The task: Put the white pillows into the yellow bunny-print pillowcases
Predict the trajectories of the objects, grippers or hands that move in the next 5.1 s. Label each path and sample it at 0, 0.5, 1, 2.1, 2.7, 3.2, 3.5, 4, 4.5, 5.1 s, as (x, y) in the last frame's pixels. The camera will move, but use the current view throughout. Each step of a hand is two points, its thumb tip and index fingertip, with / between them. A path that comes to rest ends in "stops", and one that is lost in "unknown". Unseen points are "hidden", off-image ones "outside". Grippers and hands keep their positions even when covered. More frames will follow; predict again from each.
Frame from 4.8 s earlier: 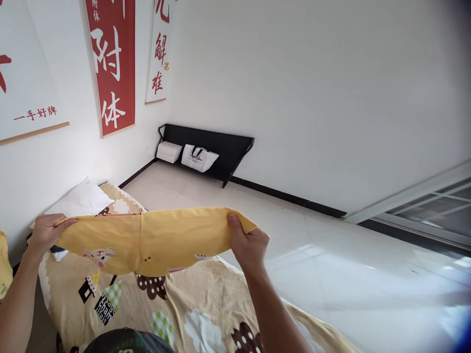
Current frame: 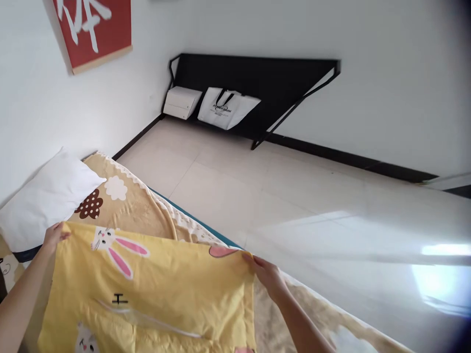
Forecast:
yellow bunny-print pillowcase: (151, 294) (147, 274) (149, 269) (149, 269) (149, 269) (149, 268) (153, 273) (157, 262) (159, 272) (149, 258)
left hand: (65, 222)/(66, 222) (115, 220)/(110, 211) (114, 220)/(110, 212) (114, 220)/(110, 212) (115, 220)/(111, 211) (115, 220)/(111, 211) (116, 220)/(112, 210) (117, 219)/(113, 211) (118, 219)/(114, 209) (120, 269)/(121, 255)
right hand: (253, 255)/(251, 261) (195, 245)/(205, 239) (196, 247)/(206, 240) (196, 247)/(205, 240) (196, 247)/(205, 239) (196, 245)/(205, 239) (197, 247)/(206, 241) (136, 229)/(135, 218) (206, 252)/(215, 246) (147, 286)/(146, 272)

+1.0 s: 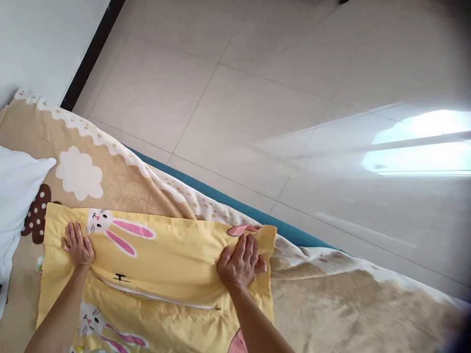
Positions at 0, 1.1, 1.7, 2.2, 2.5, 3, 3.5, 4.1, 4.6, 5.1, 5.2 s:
yellow bunny-print pillowcase: (155, 284) (155, 286) (155, 284) (155, 283) (161, 281) (166, 282) (168, 267) (153, 259) (147, 264) (142, 273) (147, 281)
left hand: (86, 237)/(76, 224) (86, 237)/(76, 223) (87, 236)/(76, 223) (87, 237)/(76, 223) (88, 236)/(78, 222) (89, 236)/(78, 222) (91, 235)/(79, 222) (112, 313)/(109, 293) (42, 326)/(38, 326) (41, 331)/(25, 325) (62, 329)/(53, 317)
right hand: (226, 247)/(243, 234) (226, 247)/(243, 235) (226, 246)/(244, 235) (225, 247)/(244, 235) (228, 248)/(244, 235) (123, 246)/(118, 229) (248, 264)/(260, 243) (157, 329)/(152, 311) outside outside outside

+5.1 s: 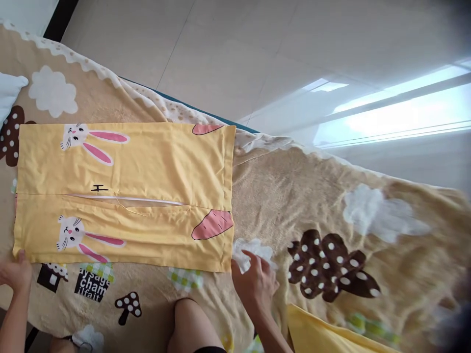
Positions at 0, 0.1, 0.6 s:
left hand: (25, 248)/(8, 243) (46, 236)/(36, 226) (119, 174)/(120, 164)
right hand: (226, 255)/(230, 256) (192, 242)/(191, 235) (138, 211)/(132, 196)

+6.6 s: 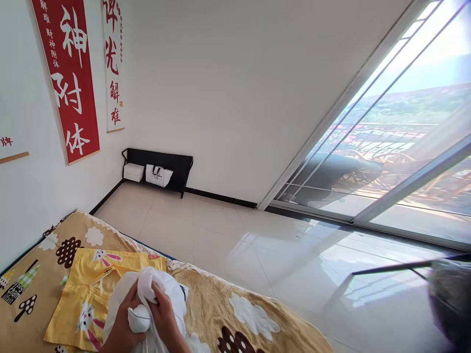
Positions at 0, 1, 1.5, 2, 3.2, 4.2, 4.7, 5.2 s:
yellow bunny-print pillowcase: (103, 289) (103, 289) (103, 289) (103, 289) (112, 262) (111, 266) (113, 270) (111, 271)
white pillow with navy band: (146, 312) (203, 306) (230, 303) (161, 281) (158, 282) (161, 283) (163, 283) (160, 286)
left hand: (148, 328)/(149, 306) (127, 312)/(125, 293) unknown

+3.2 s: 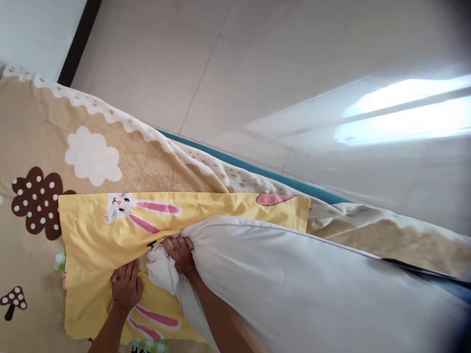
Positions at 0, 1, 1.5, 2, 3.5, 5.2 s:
yellow bunny-print pillowcase: (144, 257) (145, 261) (151, 257) (147, 272) outside (170, 341)
white pillow with navy band: (302, 292) (319, 299) (328, 303) (314, 309) outside outside
left hand: (138, 275)/(137, 261) (136, 278)/(137, 265) (134, 274)/(137, 261) (136, 277)/(136, 263) (156, 333)/(145, 294) (175, 333)/(168, 298)

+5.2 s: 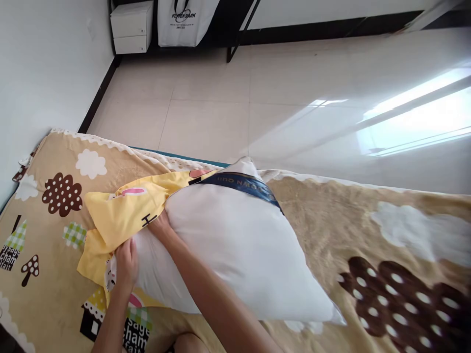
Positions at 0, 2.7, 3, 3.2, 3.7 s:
yellow bunny-print pillowcase: (124, 224) (116, 239) (110, 243) (116, 234) (108, 247)
white pillow with navy band: (228, 250) (197, 291) (199, 278) (201, 270) (193, 274)
left hand: (134, 240)/(135, 232) (139, 216)/(143, 215) (137, 235)/(143, 231) (121, 243)/(123, 235) (143, 236)/(143, 247)
right hand: (134, 210)/(132, 202) (140, 255)/(137, 253) unknown

